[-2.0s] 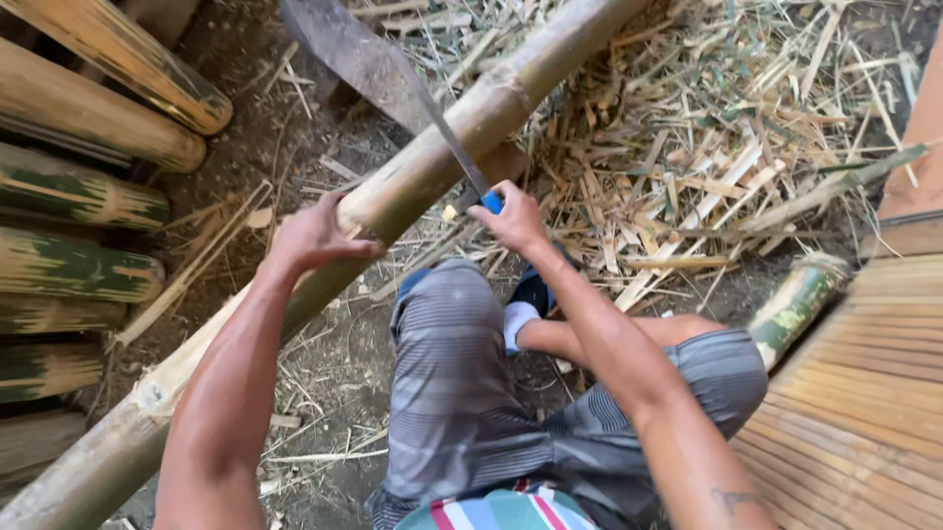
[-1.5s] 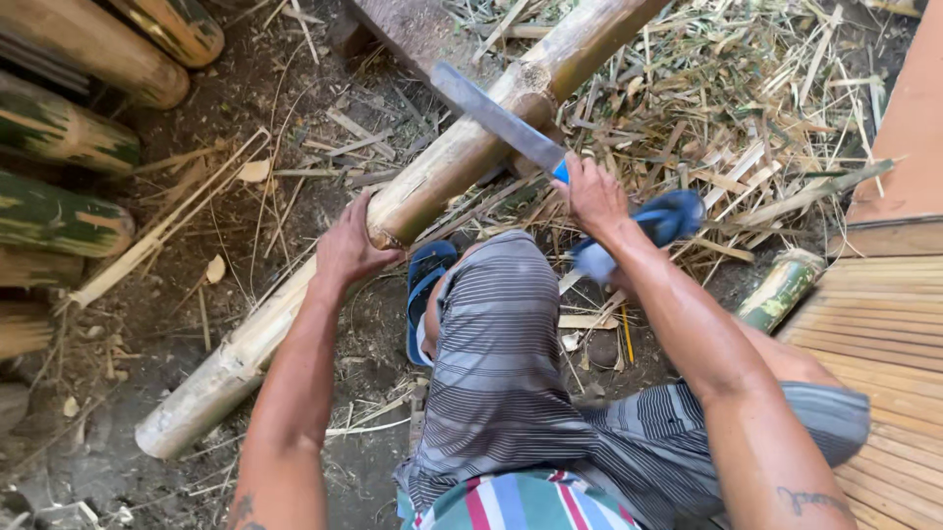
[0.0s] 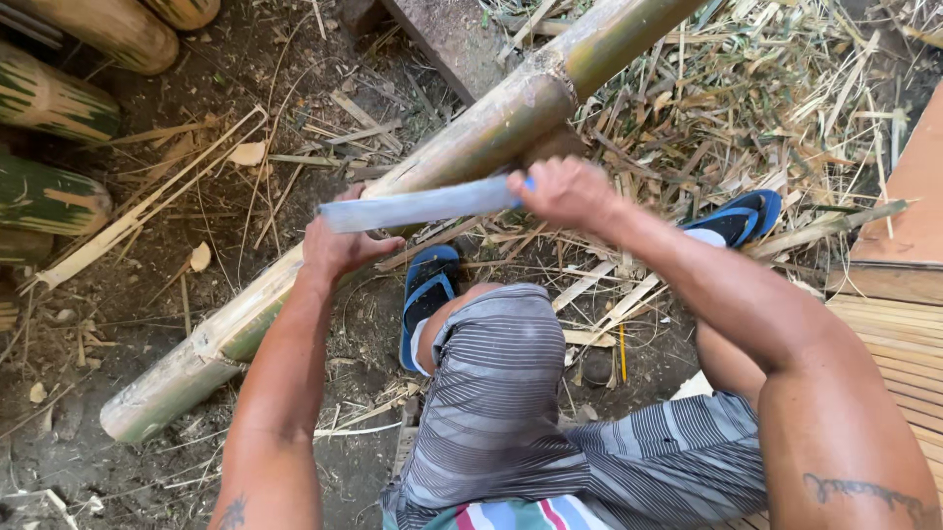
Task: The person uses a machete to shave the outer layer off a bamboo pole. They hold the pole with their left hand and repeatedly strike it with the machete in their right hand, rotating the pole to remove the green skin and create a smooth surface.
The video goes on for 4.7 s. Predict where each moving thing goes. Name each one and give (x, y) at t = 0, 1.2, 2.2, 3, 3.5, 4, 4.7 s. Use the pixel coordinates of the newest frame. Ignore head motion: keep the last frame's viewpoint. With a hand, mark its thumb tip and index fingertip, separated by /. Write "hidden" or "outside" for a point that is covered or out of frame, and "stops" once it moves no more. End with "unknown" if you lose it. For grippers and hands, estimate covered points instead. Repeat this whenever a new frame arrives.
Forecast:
machete with blue handle: (442, 202) (456, 172) (542, 70) (542, 71) (537, 79) (528, 96) (614, 51)
right hand: (541, 171)/(538, 154) (543, 179)/(547, 170) (601, 109)/(615, 109) (596, 113)/(602, 110) (606, 116)/(615, 115) (599, 134)/(605, 130) (602, 121)/(638, 105)

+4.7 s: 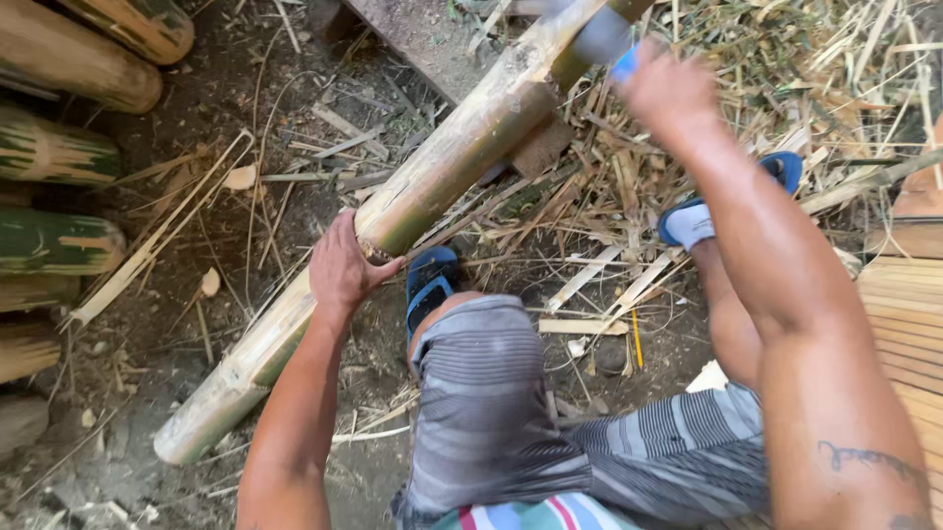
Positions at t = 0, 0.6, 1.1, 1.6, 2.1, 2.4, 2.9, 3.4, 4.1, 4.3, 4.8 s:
long bamboo pole: (398, 218) (411, 197) (410, 198) (412, 220) (432, 209) (440, 196) (440, 196) (519, 188) (478, 244) (478, 252) (447, 235)
machete with blue handle: (597, 32) outside (585, 23) (705, 14) (711, 128) (608, 159) (607, 176) (660, 203) (582, 209) (572, 219) (668, 129)
long thin bamboo strip: hidden hidden hidden hidden hidden (633, 108) (699, 145) (724, 108) stops
left hand: (401, 262)/(347, 209) (402, 264)/(343, 208) (397, 267)/(354, 198) (332, 351)/(294, 290) (443, 268)/(396, 206) (463, 183)/(453, 169) (510, 199)/(506, 199) (624, 171)/(599, 103) (411, 269)/(402, 271) (434, 249)/(428, 260) (451, 160)/(462, 179)
right hand: (591, 110)/(630, 88) outside (604, 74)/(639, 64) (710, 62)/(743, 60) (699, 150)/(687, 164) (577, 208)/(563, 227) (576, 229)/(553, 242) (629, 233)/(601, 244) (528, 234)/(525, 257) (524, 239)/(524, 245) (558, 174)/(579, 164)

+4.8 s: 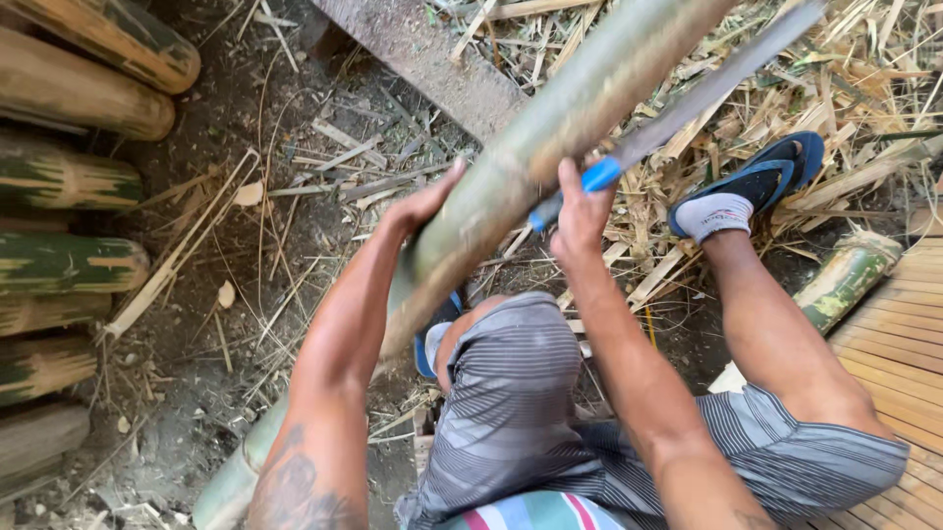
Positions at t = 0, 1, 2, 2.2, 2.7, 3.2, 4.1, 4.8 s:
long bamboo pole: (457, 236) (374, 265) stops
machete with blue handle: (678, 115) (385, 228) (454, 116) (385, 234) (434, 179) (478, 91) (460, 124) (460, 108)
left hand: (457, 160)/(471, 177) (377, 323)/(320, 270) stops
right hand: (565, 168)/(587, 156) (475, 219)/(473, 201) (508, 158)/(545, 144) (483, 217)/(511, 202) (514, 167)/(540, 170) (536, 150)/(571, 140) (521, 172)/(554, 158) (524, 153)/(558, 133)

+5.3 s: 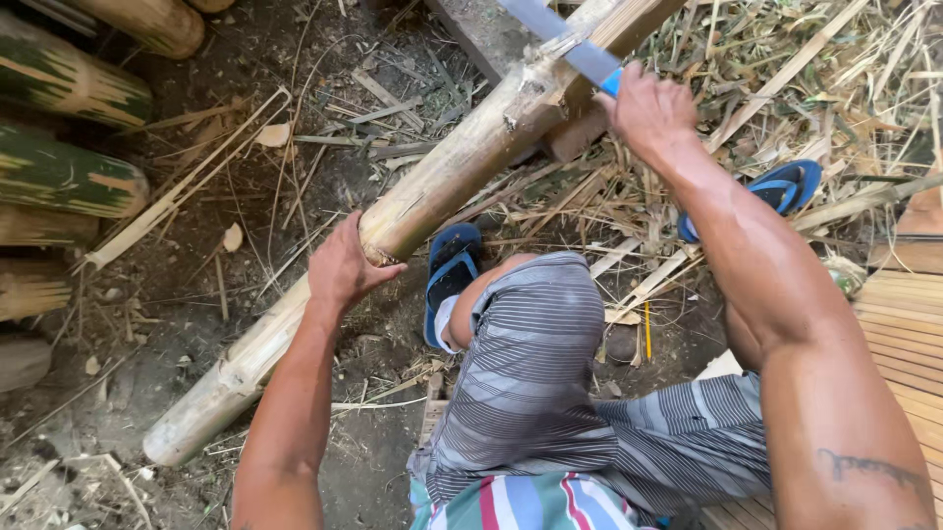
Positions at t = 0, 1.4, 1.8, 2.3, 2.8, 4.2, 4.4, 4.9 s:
long bamboo pole: (401, 218) (407, 210) (448, 173) (433, 204) (413, 216) (556, 105) (544, 116) (465, 209)
machete with blue handle: (567, 41) (703, 2) (690, 16) (657, 32) (759, 52) (559, 197) (563, 179) (583, 167)
long thin bamboo strip: hidden hidden hidden hidden (451, 105) (640, 63) (700, 76) (700, 76)
left hand: (401, 271)/(350, 209) (396, 274)/(347, 214) (498, 191)/(458, 112) (406, 278)/(378, 208) (373, 303)/(347, 237) (682, 43)/outside (601, 114)/(611, 46) (442, 236)/(415, 178)
right hand: (595, 97)/(631, 91) (700, 44)/(736, 41) (678, 49)/(701, 58) (689, 89)/(729, 80) (739, 57)/(772, 66) (552, 221)/(539, 238) (557, 220)/(543, 236) (555, 225)/(538, 245)

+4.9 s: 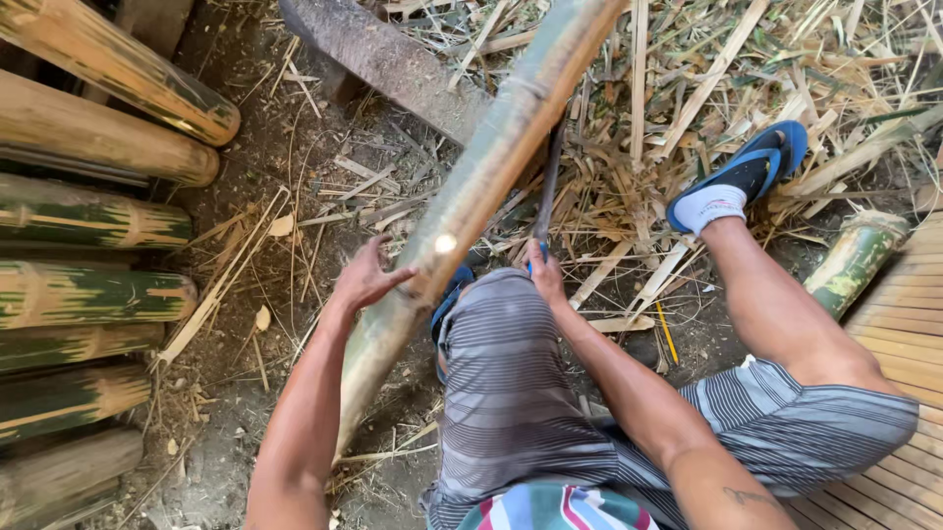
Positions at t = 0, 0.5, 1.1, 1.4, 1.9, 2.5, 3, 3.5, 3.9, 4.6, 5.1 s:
long bamboo pole: (439, 247) (417, 246) (407, 273) (410, 273) (410, 273) (411, 273) (413, 273) (412, 275) (410, 294) (384, 291) (410, 284)
machete with blue handle: (550, 184) (535, 175) (503, 78) (459, 131) (472, 90) (460, 171) (577, 38) (732, 11) (508, 93) (548, 106) (485, 145)
left hand: (420, 276)/(393, 230) (410, 284)/(379, 236) (427, 303)/(379, 251) (426, 305)/(376, 258) (428, 301)/(378, 253) (427, 301)/(377, 256) (428, 303)/(378, 257) (429, 306)/(379, 260) (370, 293)/(364, 287) (341, 289)/(352, 300) (431, 310)/(382, 259)
right hand: (535, 242)/(526, 265) (527, 239)/(521, 256) (544, 133)/(566, 110) (522, 144)/(538, 138) (542, 119)/(551, 117) (534, 151)/(540, 150) (589, 87)/(596, 79) (712, 18)/(716, 30) (557, 137)/(587, 125) (562, 164)/(590, 154) (514, 199)/(545, 190)

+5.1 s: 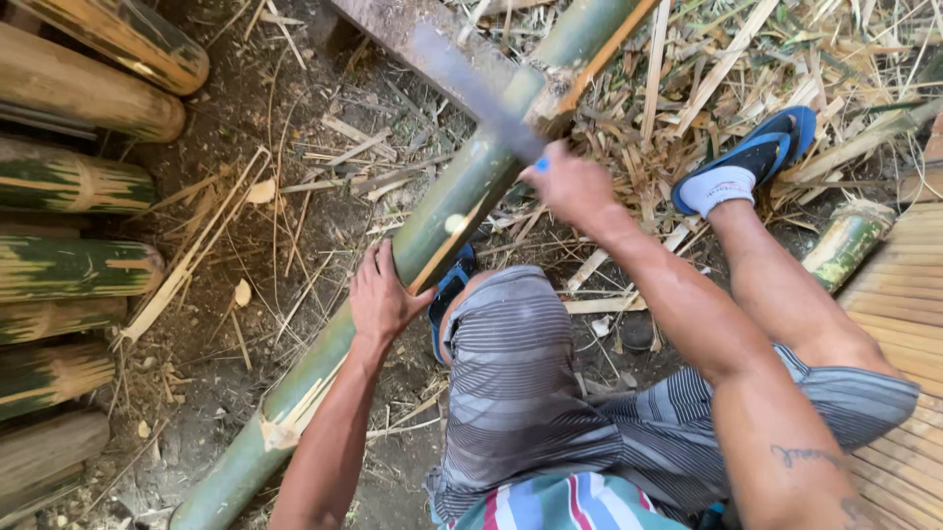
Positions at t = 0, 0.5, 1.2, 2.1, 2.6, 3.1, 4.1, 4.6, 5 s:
long bamboo pole: (410, 262) (411, 253) (412, 253) (415, 249) (408, 245) stops
machete with blue handle: (494, 110) (441, 210) (483, 133) (629, 46) (535, 70) (445, 191) (517, 78) (685, 15) (516, 60)
right hand: (524, 172)/(556, 162) (521, 178)/(556, 167) (533, 181)/(570, 171) (677, 61)/(702, 74) (557, 128)/(588, 122) (517, 193)/(545, 175) (552, 135)/(585, 137) (674, 43)/(692, 60) (554, 120)/(583, 123)

